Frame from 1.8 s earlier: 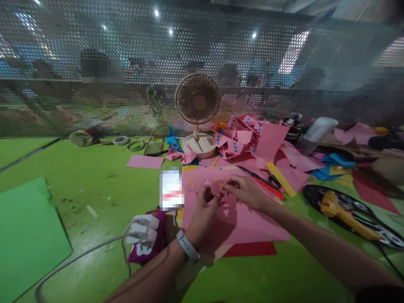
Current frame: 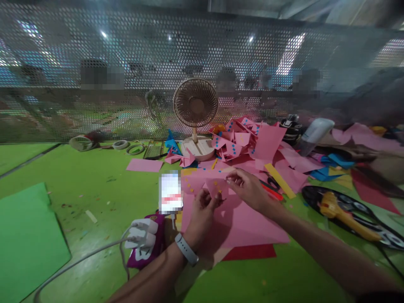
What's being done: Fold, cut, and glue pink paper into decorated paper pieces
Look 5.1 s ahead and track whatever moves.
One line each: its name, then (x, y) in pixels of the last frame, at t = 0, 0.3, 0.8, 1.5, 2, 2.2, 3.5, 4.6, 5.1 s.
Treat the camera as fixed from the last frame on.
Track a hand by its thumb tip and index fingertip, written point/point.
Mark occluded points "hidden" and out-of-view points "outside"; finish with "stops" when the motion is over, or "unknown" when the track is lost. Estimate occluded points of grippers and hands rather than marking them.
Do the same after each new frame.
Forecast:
small folded pink paper piece with yellow dots: (215, 188) (217, 189) (215, 193) (212, 196) (214, 198) (218, 189) (257, 120) (252, 121) (252, 121)
left hand: (223, 194)/(218, 194) (224, 194)/(221, 192) (226, 196)/(227, 200) (219, 193)/(218, 196) (222, 194)/(221, 201) (226, 200)/(221, 188) (224, 198)/(222, 194) (259, 268)/(256, 222) (261, 267)/(255, 224)
right hand: (229, 181)/(227, 180) (227, 182)/(226, 183) (225, 187)/(225, 189) (222, 192)/(223, 196) (224, 191)/(225, 195) (227, 185)/(227, 188) (270, 114)/(268, 117) (247, 198)/(242, 180) (268, 246)/(253, 224)

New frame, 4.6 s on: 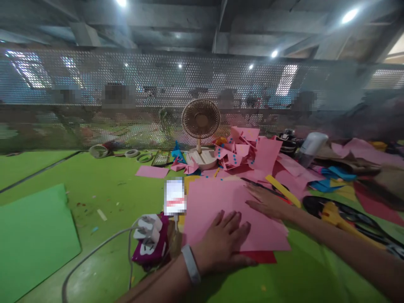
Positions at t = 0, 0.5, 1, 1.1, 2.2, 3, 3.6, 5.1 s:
large pink paper sheet: (227, 209) (237, 215) (254, 212) (253, 212) (252, 202) (243, 199) (238, 192) (242, 186)
left hand: (257, 268)/(254, 224) (260, 269)/(254, 228) (250, 247)/(252, 224) (249, 245)/(252, 224) (257, 265)/(259, 229) (240, 269)/(254, 246) (218, 242)/(237, 227) (236, 242)/(236, 208)
right hand: (248, 205)/(243, 187) (269, 254)/(253, 229) (287, 254)/(263, 220) (284, 244)/(264, 221) (248, 210)/(252, 211) (257, 252)/(240, 231) (255, 251)/(240, 218) (254, 227)/(240, 215)

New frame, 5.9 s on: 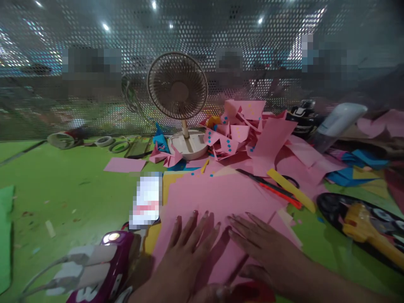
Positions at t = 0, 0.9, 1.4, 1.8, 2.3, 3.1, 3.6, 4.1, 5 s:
large pink paper sheet: (215, 217) (215, 216) (212, 209) (211, 208) (213, 208) (213, 208) (212, 210) (216, 216) (216, 217)
left hand: (225, 293)/(221, 227) (216, 289)/(217, 231) (216, 281)/(220, 229) (216, 278)/(219, 227) (215, 277)/(219, 229) (215, 276)/(220, 229) (216, 281)/(217, 228) outside/(219, 230) (226, 302)/(220, 231)
right hand: (244, 275)/(228, 235) (243, 274)/(226, 230) (245, 273)/(230, 222) unknown

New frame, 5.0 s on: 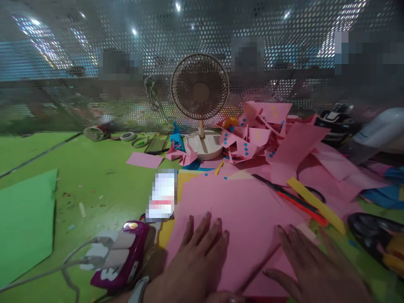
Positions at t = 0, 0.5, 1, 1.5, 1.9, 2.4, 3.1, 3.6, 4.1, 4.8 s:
large pink paper sheet: (229, 221) (228, 223) (220, 223) (217, 217) (217, 216) (217, 230) (217, 236) (214, 244) (244, 220) (246, 194)
left hand: outside/(233, 235) (232, 296)/(233, 238) (231, 294)/(252, 266) outside/(271, 256) outside/(272, 276) outside outside outside (207, 265)/(209, 230) (214, 212)/(209, 214)
right hand: (274, 272)/(277, 235) (280, 252)/(276, 239) (284, 238)/(283, 231) (289, 238)/(283, 227) (288, 238)/(281, 224) (296, 227)/(295, 227) (280, 274)/(272, 222) (267, 251)/(263, 215) (306, 238)/(322, 248) (280, 218)/(279, 213)

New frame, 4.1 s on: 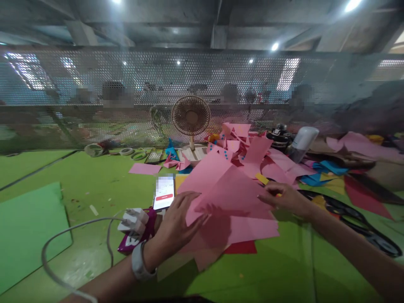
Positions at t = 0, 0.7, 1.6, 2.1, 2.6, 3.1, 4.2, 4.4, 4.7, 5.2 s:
large pink paper sheet: (224, 191) (225, 177) (232, 193) (231, 196) (228, 200) (226, 197) (251, 210) (248, 220) (253, 217) (244, 223)
left hand: (203, 215)/(203, 196) (206, 185)/(202, 190) (209, 182)/(202, 188) (209, 188)/(202, 194) (205, 185)/(198, 193) (197, 180)/(197, 184) (211, 195)/(216, 189) (217, 201)/(225, 196) (216, 195)/(222, 193) (223, 185)/(222, 189)
right hand: (259, 197)/(270, 203) (246, 191)/(248, 191) (246, 182)/(246, 184) (242, 191)/(238, 192) (240, 191)/(237, 193) (243, 189)/(240, 192) unknown

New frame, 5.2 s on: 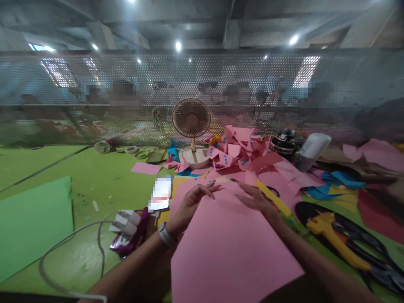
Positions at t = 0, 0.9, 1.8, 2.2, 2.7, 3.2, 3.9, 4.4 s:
large pink paper sheet: (229, 240) (219, 220) (216, 200) (216, 198) (215, 199) (214, 202) (213, 201) (216, 198)
left hand: (212, 197)/(212, 200) (206, 218)/(214, 214) (228, 263)/(231, 219) (226, 254)/(230, 216) (226, 256)/(230, 219) (227, 270)/(224, 222) (224, 264)/(224, 220) (223, 257)/(225, 217)

